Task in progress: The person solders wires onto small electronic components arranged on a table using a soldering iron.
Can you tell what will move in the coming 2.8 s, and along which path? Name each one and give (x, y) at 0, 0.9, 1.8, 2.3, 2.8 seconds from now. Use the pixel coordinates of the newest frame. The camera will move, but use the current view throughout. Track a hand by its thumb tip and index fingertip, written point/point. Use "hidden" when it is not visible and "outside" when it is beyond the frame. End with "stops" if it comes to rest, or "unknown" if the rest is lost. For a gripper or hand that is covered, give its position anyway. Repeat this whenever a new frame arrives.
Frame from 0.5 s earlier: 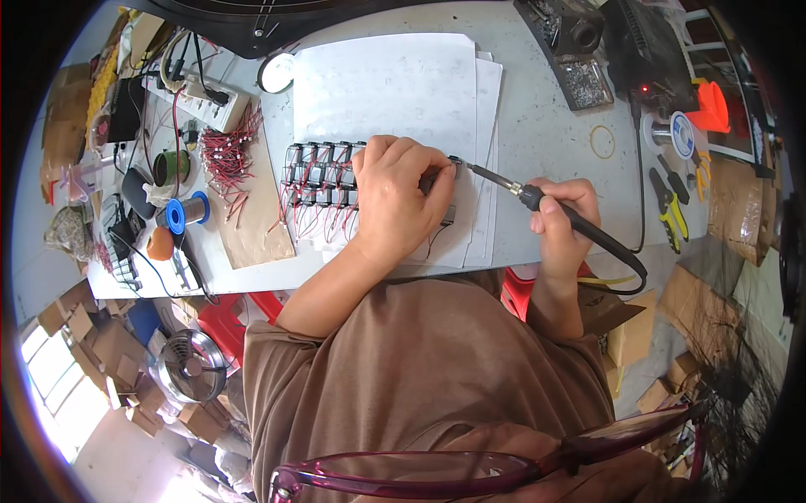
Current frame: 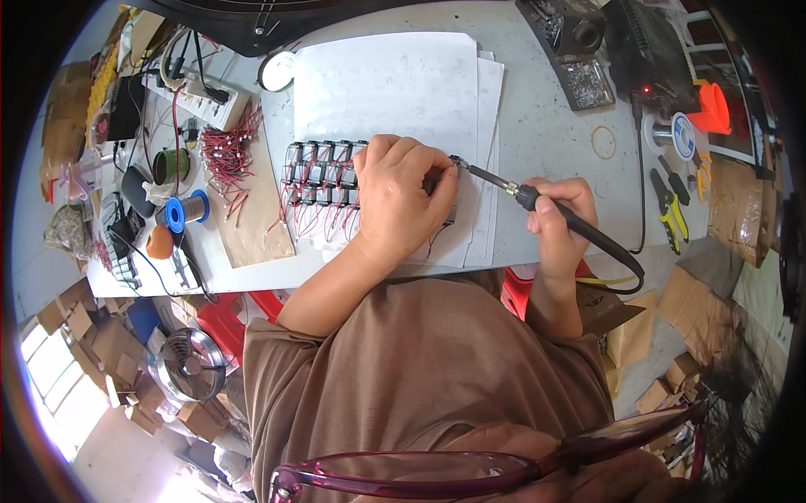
black-handled soldering iron: (536, 201) (540, 190) (544, 181) stops
right hand: (543, 198)/(546, 190) (549, 184)/(554, 181) (554, 177)/(559, 173) stops

